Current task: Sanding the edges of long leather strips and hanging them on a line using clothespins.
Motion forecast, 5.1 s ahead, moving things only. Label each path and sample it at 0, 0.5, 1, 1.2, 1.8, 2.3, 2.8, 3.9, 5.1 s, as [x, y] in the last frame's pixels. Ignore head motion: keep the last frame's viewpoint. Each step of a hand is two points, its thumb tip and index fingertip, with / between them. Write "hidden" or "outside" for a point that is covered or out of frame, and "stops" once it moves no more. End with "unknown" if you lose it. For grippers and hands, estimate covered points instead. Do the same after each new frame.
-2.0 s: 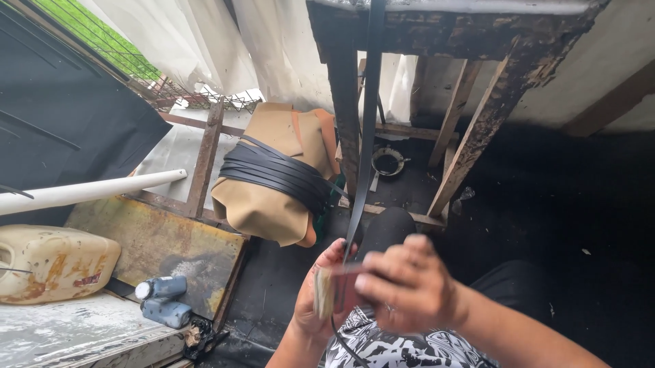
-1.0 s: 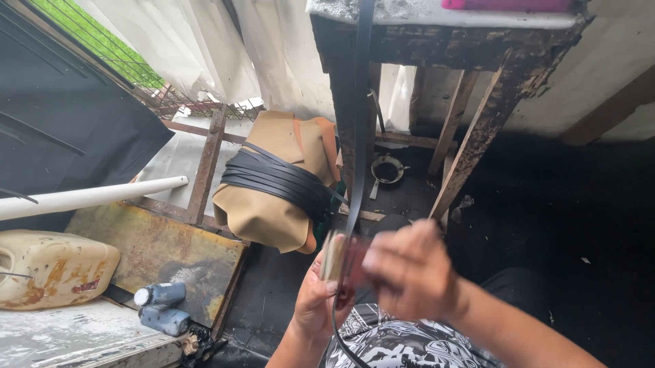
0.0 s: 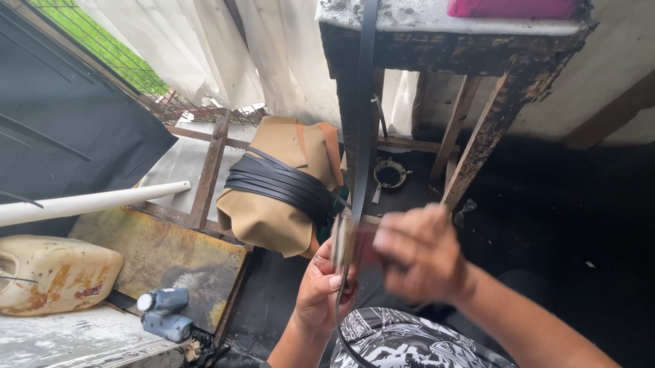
reddish-brown sanding block: [361, 244] [349, 289] [364, 281] [378, 229] [373, 229] [372, 227] [360, 262] [358, 299] [393, 235]
long black leather strip: [346, 261] [354, 237] [359, 235] [355, 257] [350, 260] [349, 263] [347, 262] [355, 248] [357, 267]
left hand: [341, 278]/[348, 237] [337, 285]/[353, 240] [348, 266]/[354, 227] [345, 270]/[357, 234] [341, 280]/[348, 244] [340, 278]/[348, 245] [341, 288]/[347, 241] [341, 281]/[353, 240] [346, 298]/[356, 246]
right hand: [384, 270]/[376, 252] [387, 285]/[380, 260] [396, 275]/[388, 255] [399, 260]/[393, 237] [393, 259]/[386, 239] [393, 261]/[389, 243] [390, 281]/[379, 261] [391, 294]/[384, 275] [410, 278]/[402, 256]

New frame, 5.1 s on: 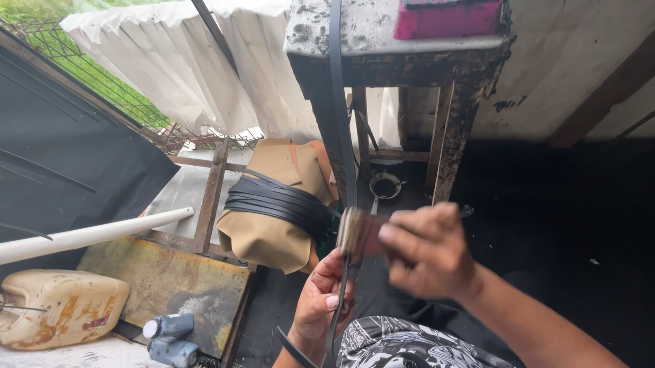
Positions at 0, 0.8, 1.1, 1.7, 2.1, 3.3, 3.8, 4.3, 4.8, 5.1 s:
reddish-brown sanding block: [368, 234] [360, 258] [373, 230] [357, 255] [350, 293] [369, 237] [344, 308] [342, 311] [361, 242] [342, 308]
long black leather strip: [345, 271] [352, 237] [350, 265] [347, 279] [348, 253] [347, 273] [346, 263] [342, 269] [343, 282] [338, 270]
left hand: [334, 300]/[344, 252] [341, 284]/[348, 256] [335, 295]/[347, 247] [332, 298]/[346, 255] [332, 290]/[345, 245] [338, 298]/[345, 253] [338, 302]/[345, 263] [335, 293]/[341, 252] [334, 304]/[343, 266] [334, 292]/[338, 258]
right hand: [387, 273]/[378, 253] [384, 277]/[376, 256] [388, 274]/[380, 253] [386, 274]/[373, 256] [380, 294]/[372, 272] [386, 278]/[376, 257] [379, 295]/[366, 280] [371, 308]/[360, 289] [378, 268]/[371, 250] [369, 303]/[359, 286]

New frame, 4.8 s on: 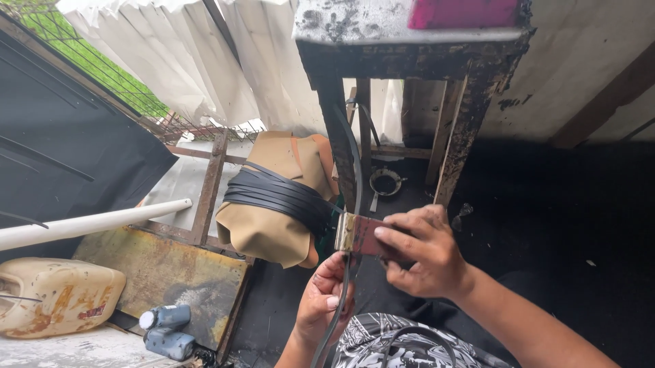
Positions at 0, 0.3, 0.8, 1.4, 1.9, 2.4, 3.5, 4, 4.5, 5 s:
reddish-brown sanding block: [367, 236] [347, 303] [364, 233] [343, 287] [354, 257] [361, 244] [366, 235] [357, 263] [354, 274] [367, 243]
long black leather strip: [346, 276] [342, 264] [341, 288] [344, 258] [337, 304] [344, 307] [342, 313] [338, 324] [332, 334] [338, 327]
left hand: [336, 298]/[346, 260] [337, 286]/[341, 252] [332, 301]/[342, 257] [332, 286]/[341, 260] [335, 303]/[344, 264] [338, 297]/[344, 270] [336, 307]/[344, 267] [339, 301]/[346, 266] stops
right hand: [384, 264]/[378, 245] [374, 298]/[364, 281] [381, 270]/[371, 253] [373, 294]/[361, 274] [379, 279]/[367, 264] [383, 266]/[375, 244] [384, 258]/[377, 237] [380, 280]/[370, 263] [382, 288]/[370, 271] [383, 282]/[373, 261]

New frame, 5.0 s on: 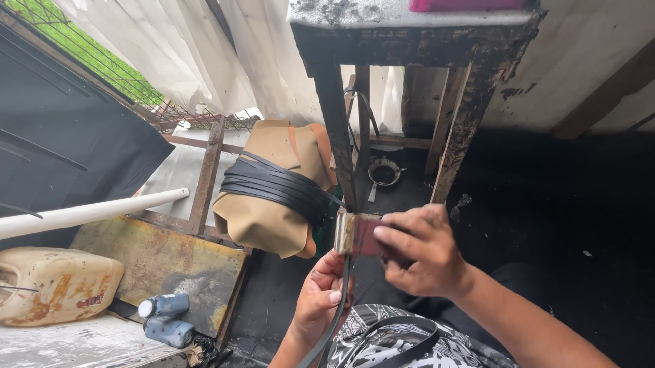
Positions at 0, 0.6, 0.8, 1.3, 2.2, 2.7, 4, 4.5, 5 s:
reddish-brown sanding block: [365, 235] [360, 242] [358, 248] [346, 285] [341, 297] [367, 186] outside stops
long black leather strip: [336, 319] [334, 320] [334, 318] [318, 338] [318, 343] [340, 289] [312, 298] [345, 275] [374, 270]
left hand: [334, 294]/[346, 249] [338, 300]/[345, 262] [339, 291]/[345, 263] [327, 283]/[343, 247] [330, 286]/[345, 250] [333, 296]/[339, 252] [311, 259]/[290, 216] [278, 223]/[253, 194] [146, 256]/[121, 253]
right hand: [381, 275]/[372, 254] [383, 272]/[372, 251] [382, 270]/[373, 247] [379, 291]/[366, 270] [376, 292]/[361, 276] [380, 216]/[375, 192] [314, 255]/[328, 256] [374, 310]/[373, 323] [512, 289]/[507, 301]

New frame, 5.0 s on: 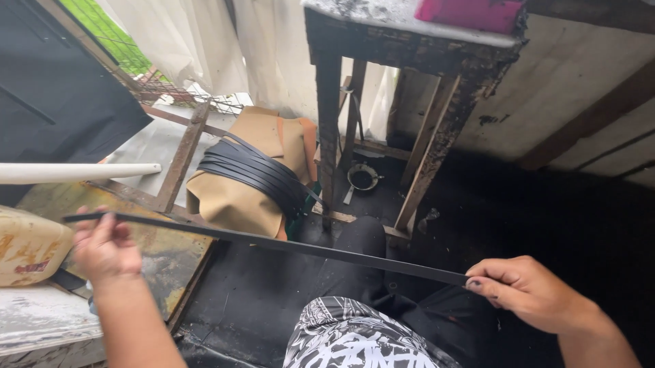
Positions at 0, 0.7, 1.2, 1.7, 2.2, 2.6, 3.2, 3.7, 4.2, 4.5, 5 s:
long black leather strip: [348, 257] [397, 275] [448, 244] [453, 252] [446, 241] [433, 221] [358, 80] outside outside outside outside
left hand: [115, 217]/[88, 211] [344, 259]/[346, 231] [376, 257]/[346, 259] [437, 278]/[425, 278] [424, 260]/[414, 270] [380, 230]/[388, 229] [276, 63]/[274, 44] outside outside outside outside
right hand: [470, 284]/[464, 295] [425, 274]/[424, 281] [550, 238]/[540, 246] [500, 235]/[496, 234] [484, 236]/[477, 218] [526, 240]/[514, 226] [508, 100]/[505, 89] outside outside outside outside

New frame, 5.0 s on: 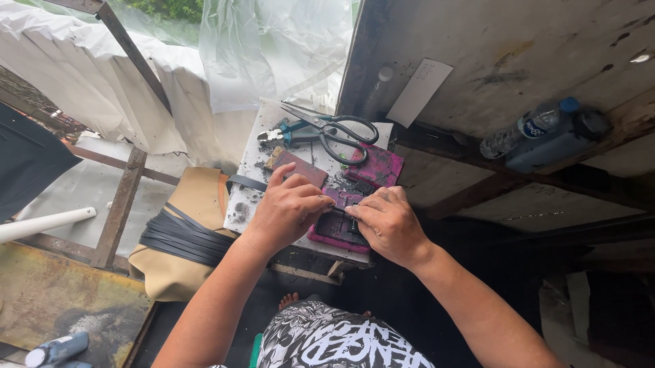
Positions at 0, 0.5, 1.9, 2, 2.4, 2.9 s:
long black leather strip: [254, 184] [264, 189] [390, 226] stops
left hand: [325, 206]/[330, 204] [341, 213]/[347, 211] [344, 214]/[345, 214] [345, 215]/[345, 214] [348, 215]/[348, 214] [351, 213]/[349, 213]
right hand: [356, 215]/[351, 215] [380, 219]/[374, 222] [517, 261]/[512, 261] [528, 266]/[523, 266] [572, 285]/[567, 282] [621, 305]/[616, 295]

